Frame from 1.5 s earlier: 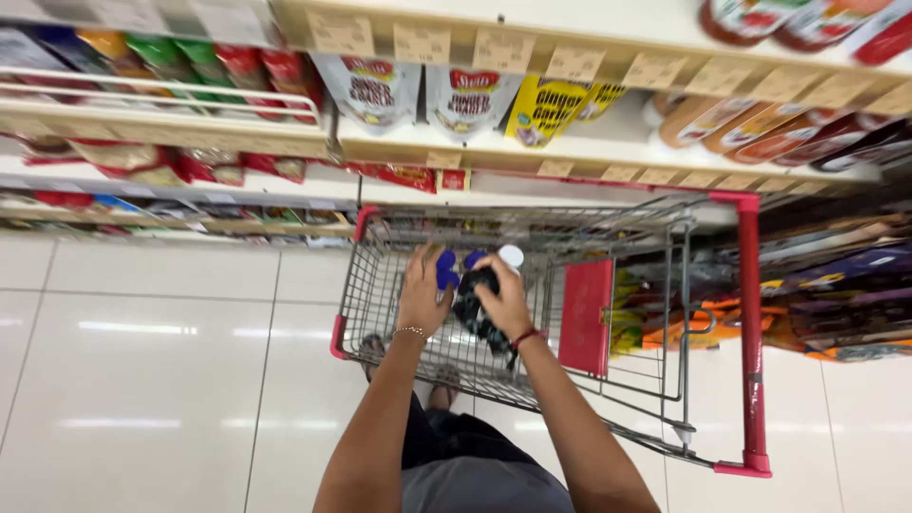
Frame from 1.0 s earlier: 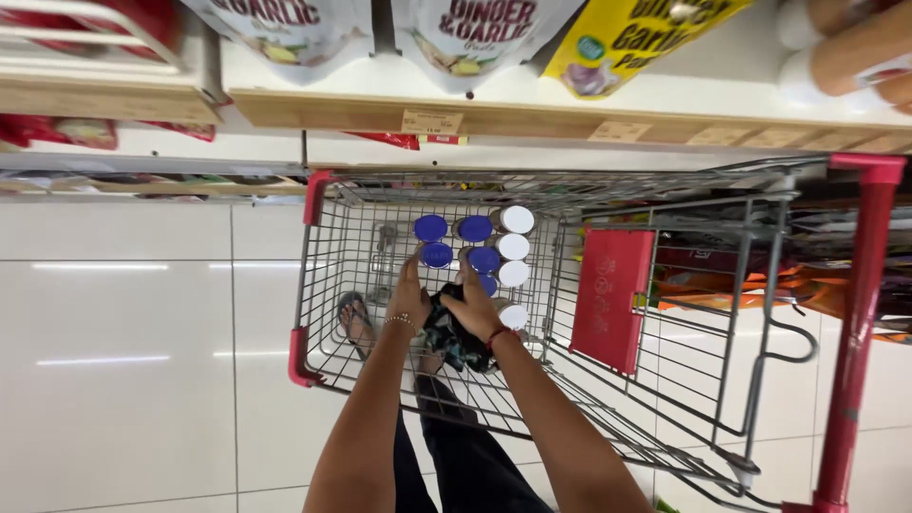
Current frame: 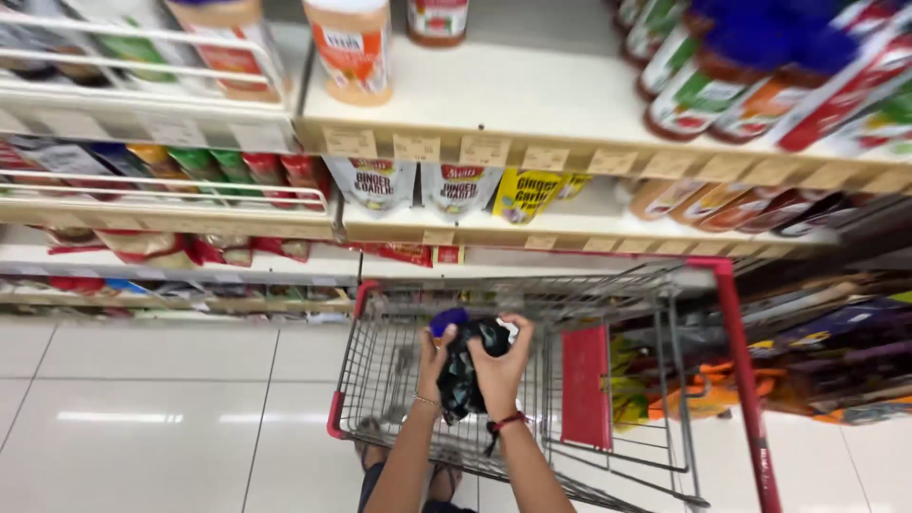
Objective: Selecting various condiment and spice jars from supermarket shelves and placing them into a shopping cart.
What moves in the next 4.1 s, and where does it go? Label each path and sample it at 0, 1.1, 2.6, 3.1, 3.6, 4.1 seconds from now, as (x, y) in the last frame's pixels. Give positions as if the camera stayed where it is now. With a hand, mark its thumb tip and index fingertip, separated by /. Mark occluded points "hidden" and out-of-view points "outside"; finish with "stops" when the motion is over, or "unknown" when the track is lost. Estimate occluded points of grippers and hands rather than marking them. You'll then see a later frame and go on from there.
dark patterned cloth: (465, 368) (340, 311) (548, 320) (488, 319) (473, 293) (481, 312)
blue-lidded red sauce jar: (449, 328) (353, 234) (476, 291) (434, 279) stops
left hand: (451, 328)/(445, 328) (319, 248)/(378, 222) (504, 312)/(503, 262) (388, 239)/(441, 240) (398, 243)/(447, 234) (412, 231)/(459, 221)
right hand: (476, 334)/(497, 319) (338, 365)/(322, 313) (529, 282)/(531, 247) (474, 339)/(475, 276) (460, 287)/(473, 240) (461, 276)/(482, 223)

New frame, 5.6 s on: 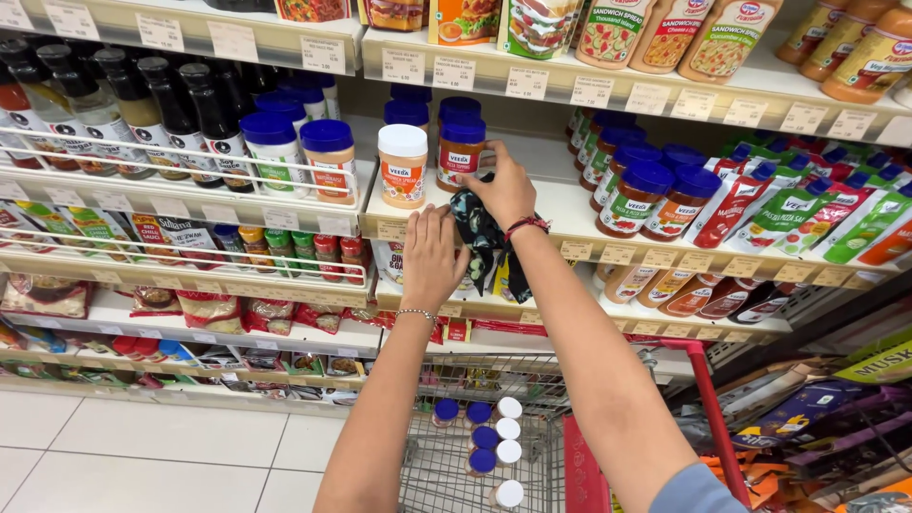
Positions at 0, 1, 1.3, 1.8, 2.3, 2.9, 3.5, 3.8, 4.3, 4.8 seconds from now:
dark patterned cloth: (483, 239) (476, 231) (473, 312) (473, 448) (454, 422) (461, 426) (423, 385) (417, 368) (417, 342) (416, 367)
blue-lidded red sauce jar: (445, 412) (445, 412) (445, 412) (445, 412) (445, 412) (457, 414) (442, 369) (431, 339) (418, 325) (415, 340)
left hand: (465, 247)/(449, 216) (461, 243)/(446, 208) (463, 326)/(457, 274) (458, 478)/(451, 440) (430, 417)/(421, 396) (452, 403)/(438, 388) (407, 381)/(437, 382) (394, 335)/(418, 327) (424, 351)/(421, 311) (416, 361)/(408, 324)
right hand: (458, 179)/(482, 149) (465, 171)/(482, 159) (468, 297)/(471, 289) (458, 432)/(468, 420) (440, 415)/(459, 381) (450, 423)/(465, 385) (409, 368)/(429, 348) (420, 361)/(421, 331) (407, 328)/(413, 302) (398, 325)/(399, 309)

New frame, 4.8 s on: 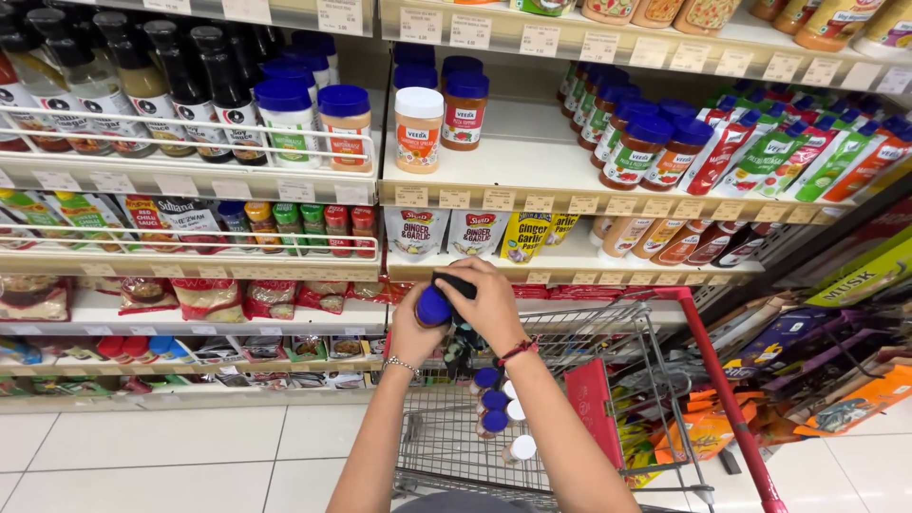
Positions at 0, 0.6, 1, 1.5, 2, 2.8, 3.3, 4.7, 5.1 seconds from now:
dark patterned cloth: (462, 322) (467, 311) (426, 309) (432, 312) (435, 316) (445, 322) (445, 331) (512, 211) (508, 214)
blue-lidded red sauce jar: (433, 308) (439, 312) (407, 281) (404, 291) (421, 294) (420, 290) (417, 281) (475, 134) (468, 132)
left hand: (448, 322)/(437, 287) (452, 323)/(428, 276) (391, 279)/(412, 264) (370, 270)/(413, 266) (400, 267)/(427, 269) (402, 273)/(429, 275) (395, 272)/(416, 263) (475, 172)/(459, 136) (471, 172)/(462, 146)
right hand: (440, 284)/(439, 268) (450, 273)/(453, 255) (411, 318)/(430, 264) (418, 292)/(423, 256) (430, 286)/(433, 252) (441, 297)/(444, 265) (442, 307)/(443, 277) (488, 162)/(502, 138) (487, 157)/(494, 138)

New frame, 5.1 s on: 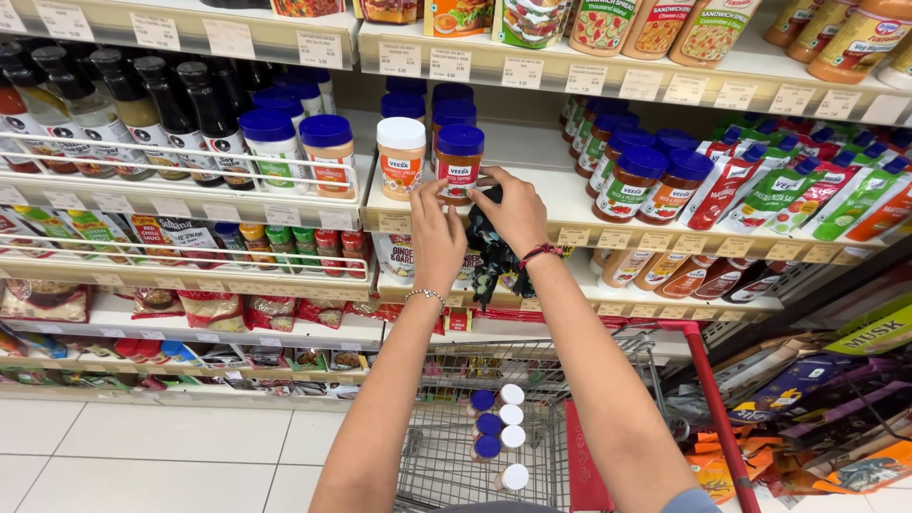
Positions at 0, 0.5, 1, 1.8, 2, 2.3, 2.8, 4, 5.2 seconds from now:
dark patterned cloth: (490, 249) (488, 250) (492, 250) (512, 418) (514, 483) (509, 478) (517, 479) (506, 386) (554, 375)
blue-lidded orange sauce jar: (487, 447) (487, 447) (487, 447) (487, 447) (487, 447) (487, 447) (503, 447) (492, 354) (507, 350)
left hand: (451, 207)/(441, 180) (451, 205)/(440, 179) (456, 210)/(439, 177) (471, 390)/(468, 357) (477, 436)/(464, 402) (478, 459)/(471, 437) (498, 446)/(495, 422) (472, 350)/(507, 352) (529, 380)/(519, 350)
right hand: (469, 191)/(479, 171) (468, 192)/(474, 172) (468, 196)/(475, 174) (498, 387)/(505, 378) (492, 448)/(504, 434) (491, 447)/(506, 431) (509, 441)/(515, 436) (491, 396)/(494, 374) (541, 349)/(547, 332)

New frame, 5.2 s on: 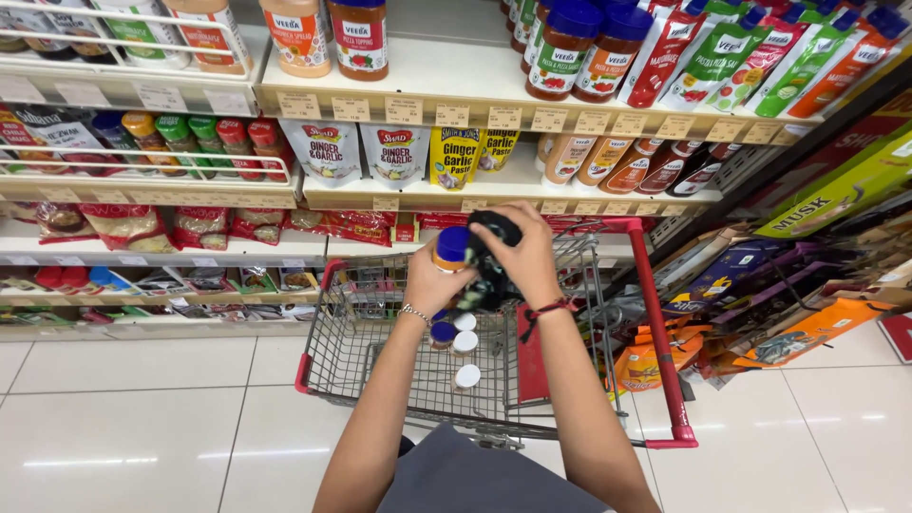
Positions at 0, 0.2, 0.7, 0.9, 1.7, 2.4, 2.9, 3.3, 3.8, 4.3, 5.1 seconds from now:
dark patterned cloth: (489, 261) (495, 250) (509, 246) (492, 295) (497, 295) (483, 292) (470, 245) (472, 256) (471, 210) (502, 112) (467, 75)
blue-lidded orange sauce jar: (452, 251) (453, 261) (467, 252) (473, 248) (475, 254) (465, 257) (448, 246) (431, 246) (429, 148) (470, 23) outside
left hand: (470, 275)/(460, 245) (429, 219)/(462, 241) (428, 213)/(463, 225) (439, 206)/(467, 218) (447, 213)/(448, 215) (439, 220)/(436, 223) (430, 211)/(448, 218) (390, 202)/(448, 211) (453, 141)/(402, 130) (438, 127)/(434, 81) (444, 127)/(428, 90)
right hand: (474, 234)/(481, 215) (479, 238)/(492, 214) (495, 231)/(503, 210) (504, 241)/(500, 229) (504, 239)/(495, 224) (491, 241)/(483, 225) (465, 238)/(474, 207) (464, 236)/(470, 229) (446, 194)/(465, 148) (470, 54)/(493, 25) (437, 3)/outside

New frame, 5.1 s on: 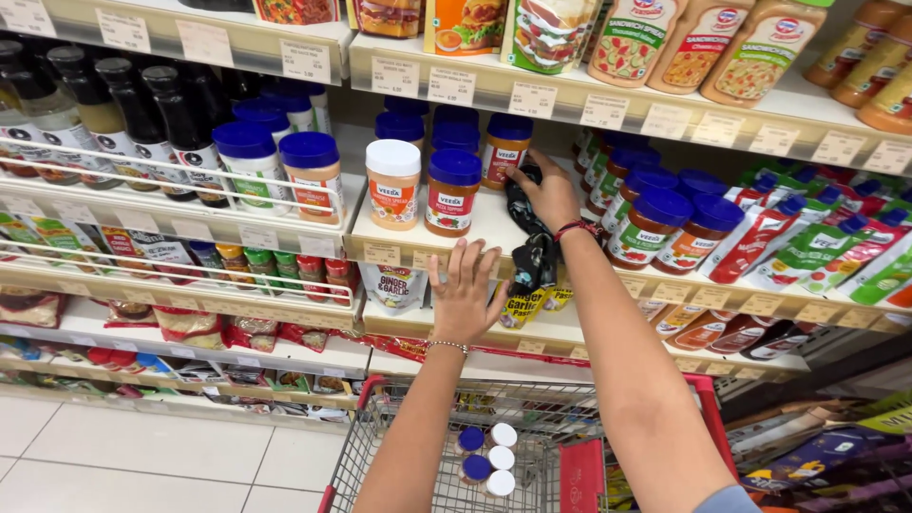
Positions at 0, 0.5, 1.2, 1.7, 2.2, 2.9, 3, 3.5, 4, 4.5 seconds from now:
dark patterned cloth: (530, 231) (528, 237) (505, 402) outside (502, 494) (507, 468) (498, 457) (454, 451) (463, 427) (469, 470)
blue-lidded orange sauce jar: (504, 151) (500, 178) stops
blue-lidded orange sauce jar: (476, 469) (476, 469) (476, 469) (476, 469) (491, 448) (477, 454) (470, 452) (467, 403) (459, 416) (434, 391)
left hand: (504, 282)/(493, 249) (503, 281)/(494, 246) (480, 405)/(481, 365) (459, 492)/(456, 469) (477, 452)/(486, 425) (489, 446)/(473, 438) (474, 436)/(470, 428) (422, 393)/(470, 395) (418, 389)/(460, 390) (398, 367)/(445, 373)
right hand: (509, 170)/(528, 149) (500, 187)/(534, 160) (518, 378)/(515, 373) (496, 489)/(498, 468) (501, 461)/(507, 449) (524, 445)/(525, 440) (519, 431)/(522, 426) (438, 462)/(436, 426) (468, 395)/(475, 366) (446, 476)/(460, 395)

